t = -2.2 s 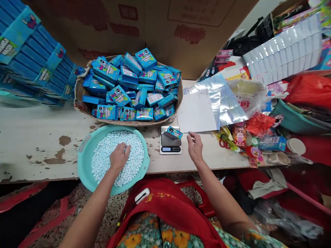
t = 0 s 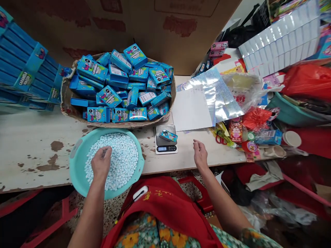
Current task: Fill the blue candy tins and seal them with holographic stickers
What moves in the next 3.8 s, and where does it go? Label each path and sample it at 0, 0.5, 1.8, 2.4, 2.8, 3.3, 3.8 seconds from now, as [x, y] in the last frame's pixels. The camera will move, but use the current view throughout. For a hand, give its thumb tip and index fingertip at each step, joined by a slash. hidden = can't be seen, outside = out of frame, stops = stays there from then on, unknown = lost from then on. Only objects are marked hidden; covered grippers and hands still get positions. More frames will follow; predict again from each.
blue candy tin: [169, 136] [169, 136] [131, 151] [166, 136] [166, 135] [168, 136] [170, 136]
blue candy tin: [133, 98] [133, 98] [133, 98] [133, 98] [132, 93] [184, 130] [198, 145]
right hand: [196, 144]/[195, 140] [193, 144]/[189, 141] [131, 158]/[131, 148] [171, 142]/[176, 132] [191, 144]/[193, 140] [193, 138]/[193, 127] [197, 146]/[203, 144]

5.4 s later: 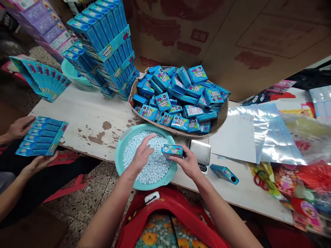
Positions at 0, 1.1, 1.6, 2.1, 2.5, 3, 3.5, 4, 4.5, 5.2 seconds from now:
blue candy tin: [172, 150] [103, 122] stops
blue candy tin: [224, 174] [230, 171] [225, 176] [234, 177] [230, 174] [173, 168] [157, 161] [157, 159] [161, 156] [163, 155]
left hand: [157, 148]/[158, 135] [110, 120]/[101, 115] [172, 177]/[175, 164] [159, 148]/[159, 144] [152, 144]/[150, 144] [151, 140]/[151, 146] [144, 136]/[145, 140] [150, 134]/[151, 141] [147, 129]/[151, 133] [149, 141]/[148, 145]
right hand: [170, 158]/[173, 148] [228, 173]/[237, 163] [227, 170]/[226, 170] [234, 179]/[235, 176] [222, 172]/[220, 162] [165, 167]/[169, 157] [148, 162]/[154, 153] [150, 159]/[157, 151] [154, 158]/[161, 150] [159, 159]/[166, 152]

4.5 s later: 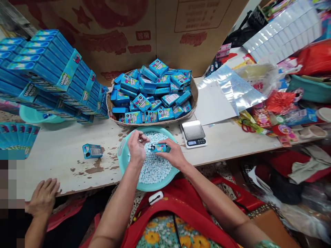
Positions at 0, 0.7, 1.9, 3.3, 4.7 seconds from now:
blue candy tin: [160, 147] [163, 148] [160, 151] [197, 127] [196, 125]
left hand: [137, 132]/[143, 134] [145, 142]/[147, 147] [142, 135]/[145, 139] [159, 150]/[157, 149] [151, 141]/[153, 144]
right hand: [156, 153]/[158, 144] [161, 152]/[163, 143] [154, 156]/[157, 147] [200, 129]/[201, 123] [200, 127]/[201, 121]

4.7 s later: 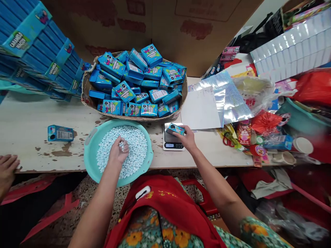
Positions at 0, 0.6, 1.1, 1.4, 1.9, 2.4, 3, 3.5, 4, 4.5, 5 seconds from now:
blue candy tin: [176, 130] [135, 145] [144, 141] [179, 132] [179, 131] [179, 131] [179, 131] [179, 131] [181, 131] [68, 133] [73, 133]
left hand: [122, 137]/[122, 141] [111, 129]/[121, 136] [112, 128]/[122, 128] [107, 139]/[109, 141] [123, 143]/[122, 144] [131, 144]/[129, 145] [146, 143]/[144, 143] [150, 142]/[149, 140] [181, 133]/[186, 126] [72, 134]/[54, 133] [91, 142]/[82, 135]
right hand: [176, 133]/[180, 127] [131, 150]/[134, 141] [143, 146]/[146, 137] [178, 134]/[182, 129] [200, 144]/[200, 143] [197, 148]/[197, 146] [202, 150]/[201, 148] [200, 146]/[199, 145] [204, 150]/[203, 149] [180, 148]/[181, 147] [161, 134]/[165, 127]

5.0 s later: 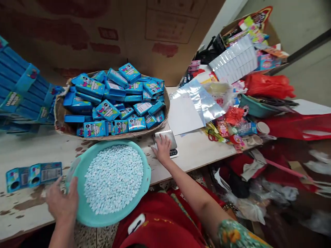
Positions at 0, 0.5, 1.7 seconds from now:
right hand: [155, 145]/[157, 138] [174, 164]/[175, 161] [172, 161]/[171, 156]

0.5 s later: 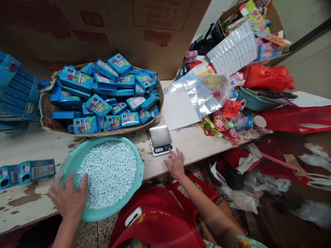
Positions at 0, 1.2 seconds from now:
right hand: [167, 160]/[168, 158] [165, 157]/[165, 152]

